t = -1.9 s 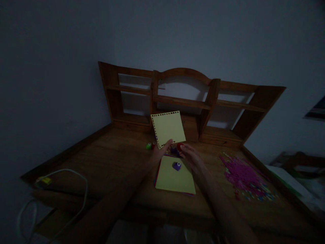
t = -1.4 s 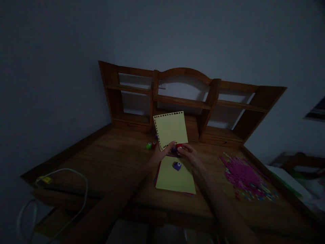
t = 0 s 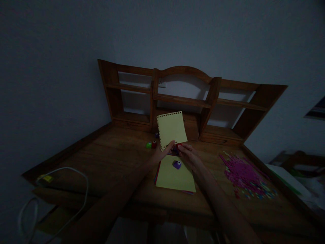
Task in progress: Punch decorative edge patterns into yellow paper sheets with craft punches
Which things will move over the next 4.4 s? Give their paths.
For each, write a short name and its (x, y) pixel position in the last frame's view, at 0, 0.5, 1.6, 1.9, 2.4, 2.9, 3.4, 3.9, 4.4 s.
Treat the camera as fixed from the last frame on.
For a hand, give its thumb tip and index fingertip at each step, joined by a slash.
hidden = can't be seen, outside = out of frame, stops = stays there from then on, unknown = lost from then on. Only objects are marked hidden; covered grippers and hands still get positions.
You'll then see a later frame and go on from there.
left hand: (174, 142)/(173, 139) (174, 142)/(174, 139) (175, 144)/(175, 143) (175, 144)/(175, 142) (176, 145)/(176, 147) stops
right hand: (179, 147)/(179, 146) (178, 148)/(179, 145) (181, 145)/(180, 147) (179, 146)/(180, 147) (180, 146)/(180, 147) (180, 146)/(180, 148) (180, 146)/(181, 149) (179, 145)/(182, 152) (179, 145)/(183, 153)

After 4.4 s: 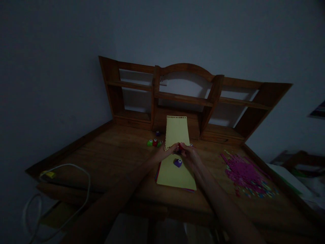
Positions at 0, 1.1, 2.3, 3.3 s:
yellow paper sheet with punched edges: (177, 132) hidden (176, 127) (167, 124)
red craft punch: (180, 147) (180, 147) (194, 140) (198, 142)
right hand: (181, 143)/(185, 151) (181, 144)/(179, 145) (199, 137)/(196, 137) (201, 142)/(201, 140)

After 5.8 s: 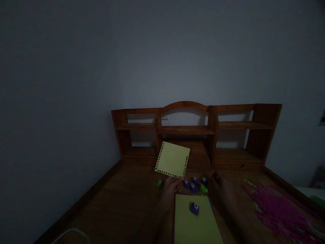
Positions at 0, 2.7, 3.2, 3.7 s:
yellow paper sheet with punched edges: (173, 159) hidden (173, 167) (179, 166)
purple craft punch: hidden hidden (196, 181) (207, 176)

